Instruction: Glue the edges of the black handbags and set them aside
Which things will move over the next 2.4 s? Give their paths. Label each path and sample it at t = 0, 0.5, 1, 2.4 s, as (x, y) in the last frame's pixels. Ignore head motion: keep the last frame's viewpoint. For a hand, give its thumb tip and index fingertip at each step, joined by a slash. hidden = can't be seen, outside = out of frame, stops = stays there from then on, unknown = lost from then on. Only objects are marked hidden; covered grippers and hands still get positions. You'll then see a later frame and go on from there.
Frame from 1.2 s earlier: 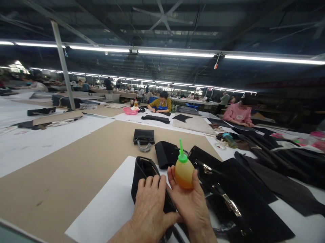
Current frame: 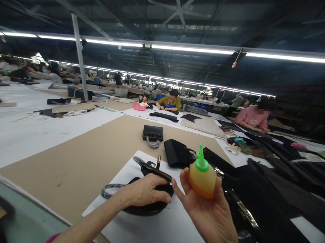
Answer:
black handbag with wrapped handles: (147, 194) (146, 185) stops
yellow glue bottle with green nozzle: (203, 179) (182, 164) (185, 155) (185, 153)
left hand: (174, 200)/(171, 197) (148, 199)/(152, 183) (121, 157)/(127, 160) (150, 204)/(158, 188)
right hand: (222, 175)/(202, 166) (190, 160)/(180, 153) (193, 151)/(185, 147) (192, 149)/(187, 143)

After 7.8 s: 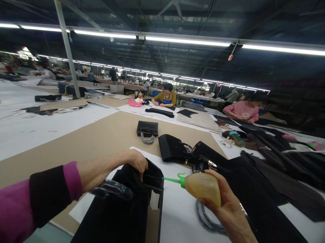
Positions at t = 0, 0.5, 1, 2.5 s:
yellow glue bottle with green nozzle: (202, 188) (203, 193) (203, 197) (203, 233)
right hand: (199, 194)/(207, 172) (202, 201)/(208, 178) (201, 203)/(205, 181) outside/(202, 211)

